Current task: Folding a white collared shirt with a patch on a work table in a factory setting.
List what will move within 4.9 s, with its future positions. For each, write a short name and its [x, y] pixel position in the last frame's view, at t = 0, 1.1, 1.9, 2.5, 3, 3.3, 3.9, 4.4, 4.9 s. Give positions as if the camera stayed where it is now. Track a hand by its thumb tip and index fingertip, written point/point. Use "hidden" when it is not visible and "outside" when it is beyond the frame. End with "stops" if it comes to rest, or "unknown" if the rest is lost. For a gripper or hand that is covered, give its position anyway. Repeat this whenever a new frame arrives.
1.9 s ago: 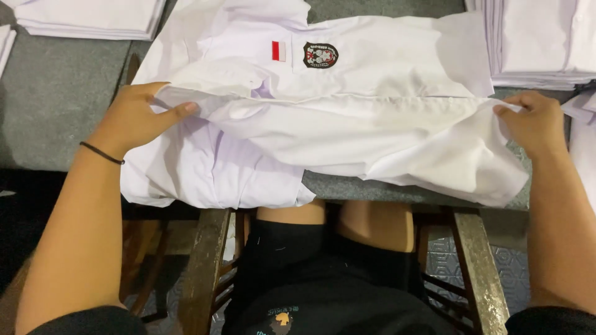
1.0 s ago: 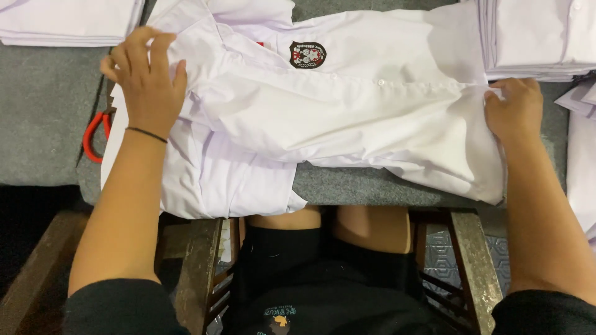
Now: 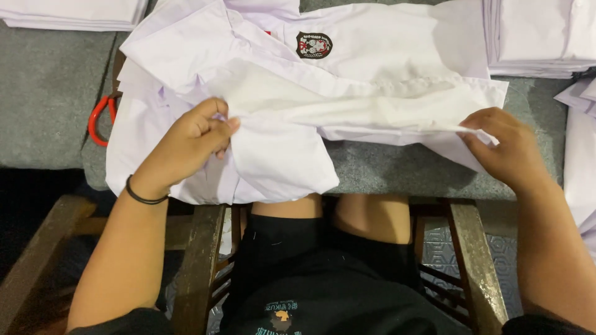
white collared shirt with crest and flag patches: [321, 87] [315, 101] [311, 105] [313, 106] [304, 107] stops
left hand: [236, 123]/[230, 129] [226, 216]/[213, 207] [198, 157]/[176, 141] [252, 197]/[255, 180] [249, 193]/[249, 176] [247, 194]/[248, 173] [246, 192]/[237, 187] [245, 193]/[246, 173] [247, 191]/[248, 172]
right hand: [464, 134]/[464, 127] [501, 182]/[504, 156] [509, 186]/[508, 182] [517, 143]/[523, 133] [299, 193]/[297, 184] [252, 189]/[251, 179] [253, 172]/[257, 172] [305, 128]/[304, 116] [281, 166]/[276, 159]

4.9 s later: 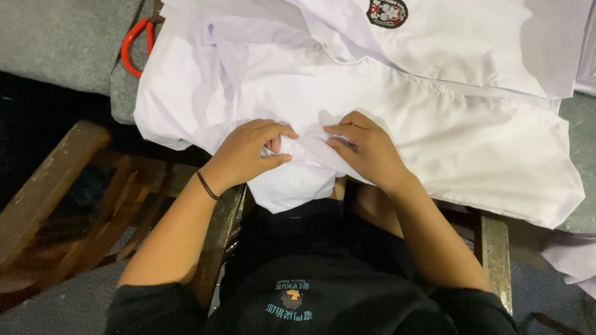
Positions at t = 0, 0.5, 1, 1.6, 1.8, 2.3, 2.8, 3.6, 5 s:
white collared shirt with crest and flag patches: [371, 79] [374, 77] [396, 75] [395, 82] [380, 74] [390, 74] [397, 76] [402, 76] [404, 77]
left hand: [288, 160]/[292, 139] [289, 158]/[294, 140] [331, 146]/[337, 133] [371, 94]/[389, 68] [345, 48]/[345, 40] [351, 62]/[363, 49] [386, 137]/[388, 76] [397, 149]/[384, 86] unknown
right hand: [331, 140]/[327, 131] [457, 100]/[453, 107] [482, 130]/[448, 122] [533, 125]/[534, 114] [422, 110]/[402, 108] outside [380, 119]/[387, 87] [410, 142]/[418, 107] [474, 144]/[488, 114]

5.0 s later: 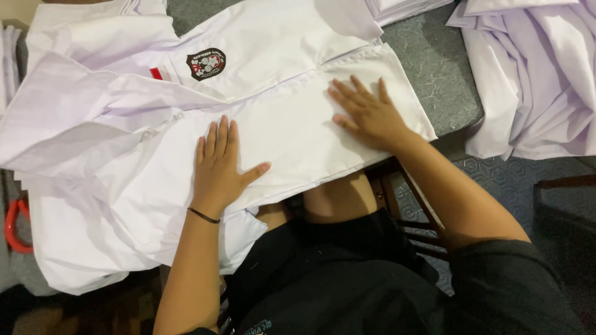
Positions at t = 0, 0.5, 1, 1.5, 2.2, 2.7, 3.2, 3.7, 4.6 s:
white collared shirt with crest and flag patches: [233, 114] [231, 113] [234, 112] [231, 112] [224, 117] [221, 125] [231, 121] stops
right hand: [332, 120]/[327, 91] [365, 94]/[367, 60] [362, 81]/[361, 50] [366, 122]/[359, 101] [401, 146]/[392, 142] [408, 157]/[399, 151] [250, 164]/[252, 162] [202, 141]/[198, 135] [222, 158]/[228, 160]

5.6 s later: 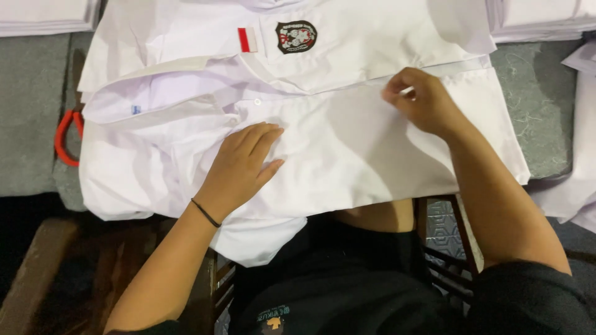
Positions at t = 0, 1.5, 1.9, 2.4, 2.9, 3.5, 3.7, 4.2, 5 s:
left hand: [280, 160]/[280, 132] [281, 173]/[265, 131] [174, 131]/[173, 99] [127, 103]/[111, 108] [136, 106]/[120, 97] [126, 114]/[126, 94] [124, 120]/[140, 102] [146, 86]/[160, 76] [92, 80]/[116, 67]
right hand: [387, 95]/[390, 93] [459, 108]/[467, 86] [446, 115]/[451, 88] [447, 81]/[455, 59] [450, 79]/[460, 59] [455, 80]/[463, 59] [478, 76]/[489, 59] [494, 73]/[502, 67] [502, 62]/[505, 68]

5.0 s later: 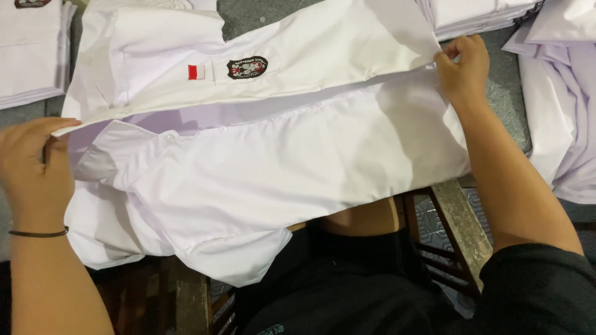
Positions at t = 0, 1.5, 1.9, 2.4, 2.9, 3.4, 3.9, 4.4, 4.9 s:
white collared shirt with crest and flag patches: [263, 116] [260, 115] [258, 116] [250, 114] [262, 121] [257, 119] [258, 114] stops
left hand: [58, 142]/[79, 126] [216, 71]/[191, 45] [191, 66]/[191, 55] [232, 124]/[241, 102] [247, 139]/[233, 107] [249, 130]/[240, 116] [245, 125]/[238, 113] [246, 122]/[233, 100] [250, 125]/[239, 107]
right hand: [442, 56]/[446, 62] [295, 36]/[294, 10] [303, 23]/[305, 1] [258, 76]/[247, 43] [305, 34]/[311, 13] [234, 96]/[238, 94] [226, 57]/[230, 62] [226, 79]/[234, 83] [227, 87]/[227, 80]

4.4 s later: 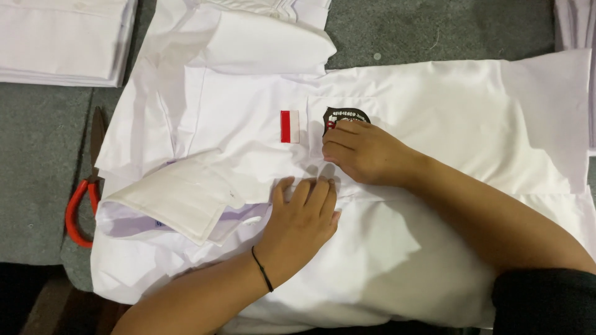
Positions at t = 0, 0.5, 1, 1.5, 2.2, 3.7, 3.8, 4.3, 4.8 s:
left hand: [336, 208]/[330, 181] [337, 210]/[330, 186] [339, 211]/[332, 186] [339, 207]/[340, 179] [353, 209]/[345, 173] [322, 188]/[346, 187] [331, 187]/[345, 189] [335, 191]/[348, 195] [321, 177]/[325, 144]
right hand: [327, 151]/[335, 156] [328, 165]/[329, 153] [326, 144]/[338, 142] [331, 155]/[334, 155] [335, 148]/[324, 144] [406, 54]/[405, 69] [372, 97]/[373, 100] [355, 139]/[334, 135] [355, 121]/[340, 116]

